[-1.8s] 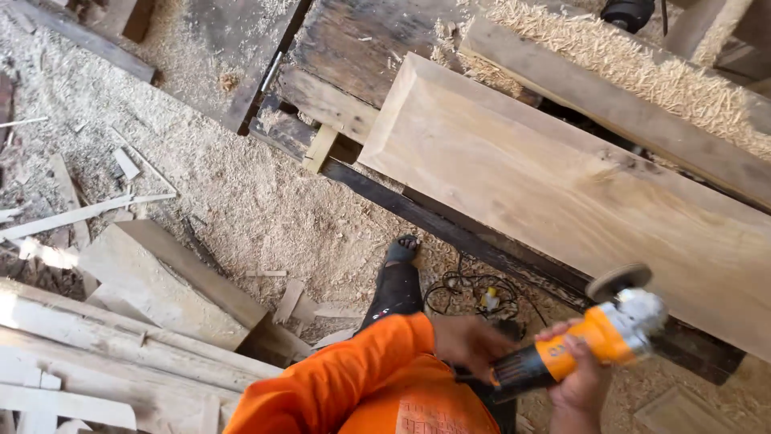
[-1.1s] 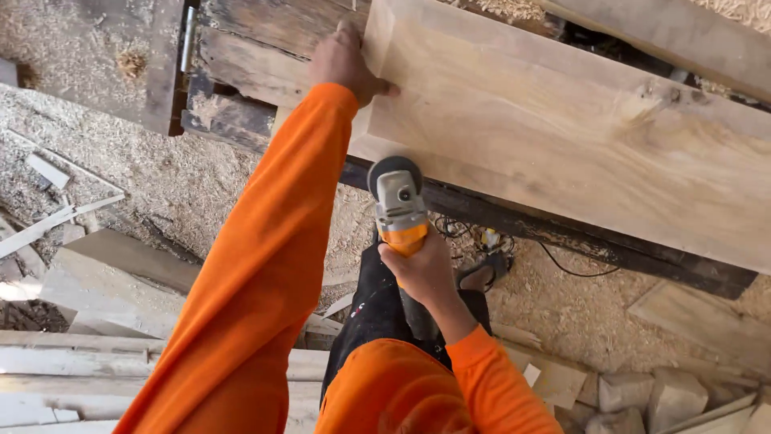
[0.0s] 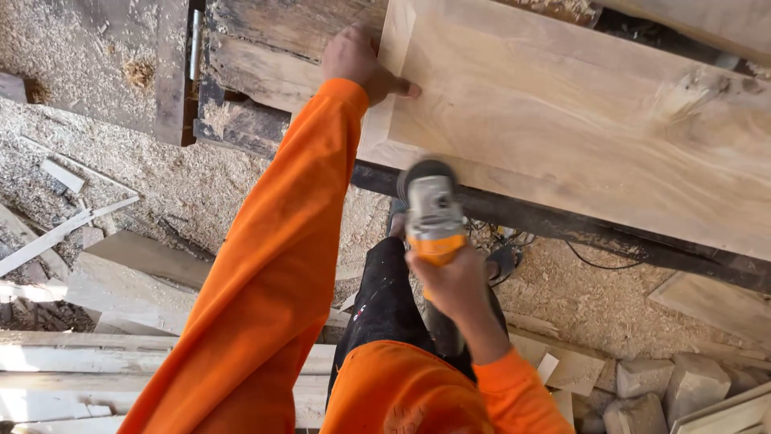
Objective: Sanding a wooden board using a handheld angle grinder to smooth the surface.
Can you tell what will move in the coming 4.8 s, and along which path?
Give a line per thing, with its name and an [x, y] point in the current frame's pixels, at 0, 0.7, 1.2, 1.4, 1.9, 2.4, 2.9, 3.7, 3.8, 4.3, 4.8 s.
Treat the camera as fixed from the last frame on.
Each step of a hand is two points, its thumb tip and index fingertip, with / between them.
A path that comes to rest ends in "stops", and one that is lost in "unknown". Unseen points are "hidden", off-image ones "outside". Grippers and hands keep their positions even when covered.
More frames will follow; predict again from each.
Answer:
orange angle grinder: [436, 239] [577, 279] [451, 245] [392, 226] [392, 219] [392, 216] [459, 246] [627, 292] [622, 290] [483, 242] [685, 301]
left hand: [419, 94]/[378, 56] [411, 93]/[363, 66] [417, 92]/[386, 69] [421, 93]/[395, 68] [419, 95]/[401, 63] [415, 93]/[374, 68] [412, 94]/[371, 73] [408, 89]/[368, 68] [405, 88]/[369, 68] [398, 87]/[362, 68] [367, 78]/[317, 59]
right hand: [412, 256]/[417, 245] [545, 282]/[549, 277] [428, 262]/[434, 262] [377, 248]/[397, 233] [378, 242]/[396, 222] [380, 242]/[393, 225] [435, 260]/[454, 243] [596, 283]/[605, 277] [588, 283]/[594, 281] [469, 263]/[479, 244] [658, 302]/[661, 301]

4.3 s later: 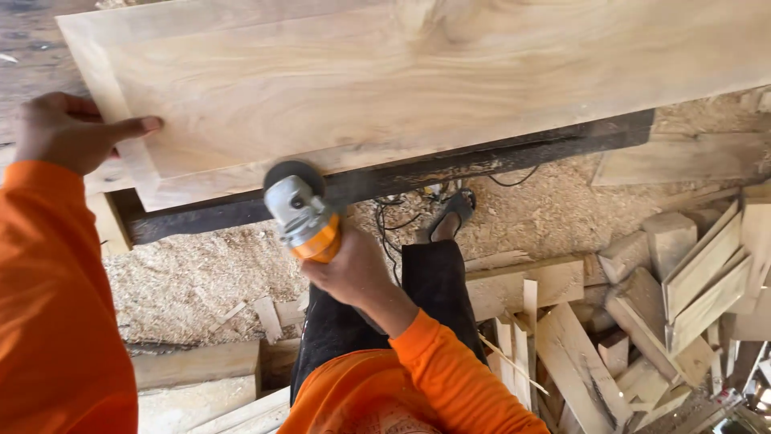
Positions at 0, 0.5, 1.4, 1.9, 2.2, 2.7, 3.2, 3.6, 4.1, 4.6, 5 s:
orange angle grinder: [312, 234] [538, 194] [540, 198] [407, 220] [484, 199] [680, 177] [528, 184] [680, 157] [638, 172] [721, 142] outside
left hand: [157, 123]/[107, 122] [142, 125]/[84, 129] [364, 97]/[248, 29] [362, 98]/[252, 23] [363, 95]/[252, 25] [381, 88]/[271, 18] [490, 83]/[405, 15] [487, 80]/[398, 14] [553, 69]/[461, 21] stops
right hand: [302, 262]/[312, 237] [515, 207]/[519, 204] [518, 211]/[519, 206] [399, 249]/[414, 223] [472, 221]/[473, 209] [650, 181]/[653, 175] [523, 212]/[528, 196] [659, 169]/[657, 166] [634, 194]/[630, 181] [706, 159]/[703, 150] outside

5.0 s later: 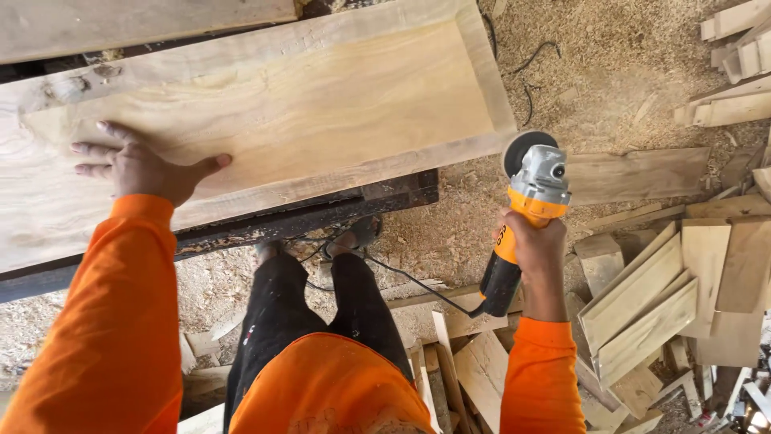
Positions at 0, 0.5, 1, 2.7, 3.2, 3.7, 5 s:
orange angle grinder: [530, 215] [266, 262] [326, 249] [615, 238] [659, 147] [704, 53] [573, 91]
long beveled wooden board: [205, 127] [205, 127] [205, 127] [205, 127] [205, 127] [205, 127] [363, 101]
left hand: [229, 159]/[97, 121] [197, 131]/[107, 124] [209, 143]/[114, 125] [314, 159]/[210, 151] [316, 153]/[219, 138] [362, 175]/[307, 208] [463, 184]/[478, 206]
right hand: [502, 211]/[504, 212] [248, 288]/[270, 263] [300, 278]/[325, 258] [591, 237]/[597, 232] unknown

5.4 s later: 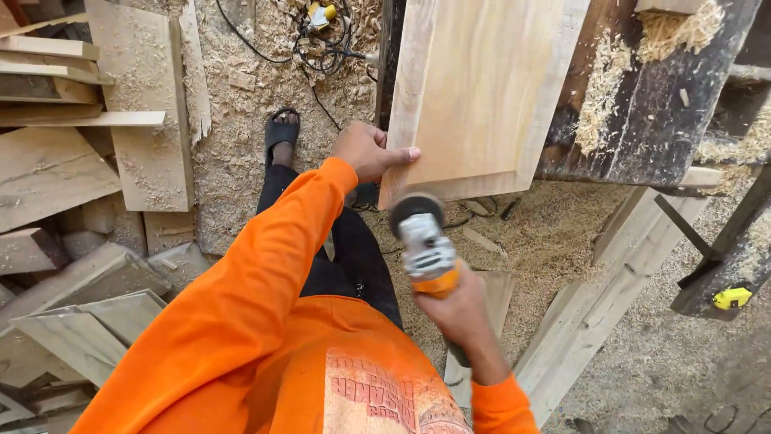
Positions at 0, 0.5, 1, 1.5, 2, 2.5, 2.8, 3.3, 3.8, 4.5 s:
orange angle grinder: [431, 270] [515, 251] [422, 260] [477, 254] [527, 267] [445, 252] [565, 250] [438, 257] [586, 284] [510, 328]
long beveled wooden board: [479, 78] [481, 81] [483, 78] [474, 91] [474, 91] [469, 90] [468, 88] [466, 56] outside outside
left hand: [411, 156]/[381, 165] [411, 155]/[381, 164] [413, 156]/[382, 165] [409, 154]/[377, 164] [408, 157]/[377, 166] [408, 155]/[377, 163] [410, 156]/[378, 162] [409, 154]/[376, 162] [414, 143]/[395, 145] [520, 214]/[506, 230]
right hand: [411, 291]/[428, 270] [490, 268]/[504, 262] [402, 280]/[420, 262] [459, 275]/[474, 263] [484, 279]/[503, 269] [428, 275]/[447, 256] [521, 255]/[538, 252] [424, 281]/[443, 264] [546, 273]/[560, 273] [486, 325]/[482, 329]

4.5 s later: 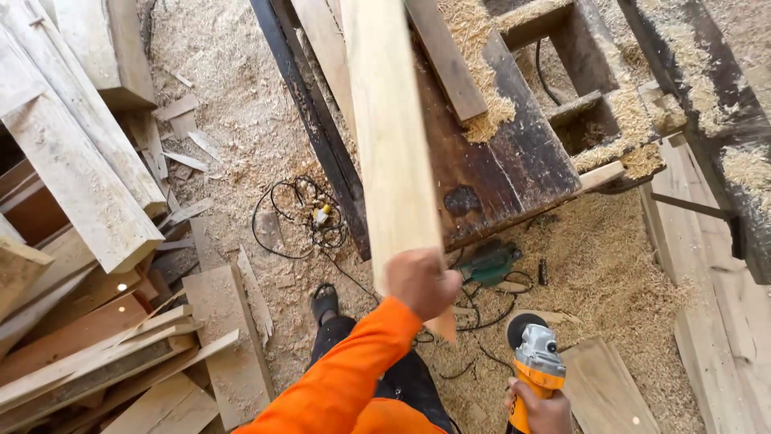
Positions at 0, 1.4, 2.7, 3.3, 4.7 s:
orange angle grinder: [536, 371] [447, 366] [437, 366] [522, 361] [469, 359]
long beveled wooden board: [388, 121] [433, 232] [433, 235] [423, 228] [389, 129]
left hand: [441, 270]/[435, 284] [402, 245]/[384, 246] [407, 245]/[389, 250] [406, 246]/[387, 251] [338, 217]/[320, 231]
right hand: [512, 379]/[514, 386] [423, 373]/[436, 364] [415, 375]/[430, 361] [494, 367]/[502, 366] [431, 348]/[440, 348]

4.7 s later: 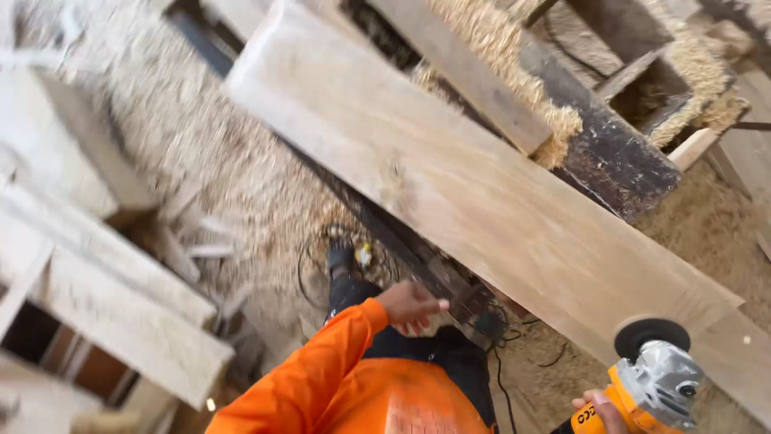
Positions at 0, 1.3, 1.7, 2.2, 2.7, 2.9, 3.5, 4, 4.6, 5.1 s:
orange angle grinder: [636, 395] [235, 150] [234, 145] [215, 126] [214, 129] [223, 136] [322, 218] [224, 131] [384, 250] [318, 210]
long beveled wooden board: [464, 187] [390, 132] [379, 123] [374, 115] [382, 122] [393, 139] [407, 150] [418, 145] [437, 172] [434, 171]
left hand: [451, 306]/[432, 322] [273, 63]/[265, 76] [268, 55]/[252, 68] [267, 54]/[254, 69] [268, 55]/[257, 70] [270, 56]/[254, 69] [269, 54]/[254, 66] [269, 54]/[258, 67] [266, 56]/[252, 66] [400, 147]/[390, 73]
right hand: [588, 395]/[592, 387] [210, 153]/[228, 159] [207, 144]/[225, 151] [187, 126]/[218, 134] [191, 127]/[214, 140] [197, 133]/[228, 143] [302, 202]/[313, 212] [202, 134]/[230, 144] [361, 247]/[370, 251] [298, 217]/[316, 219]

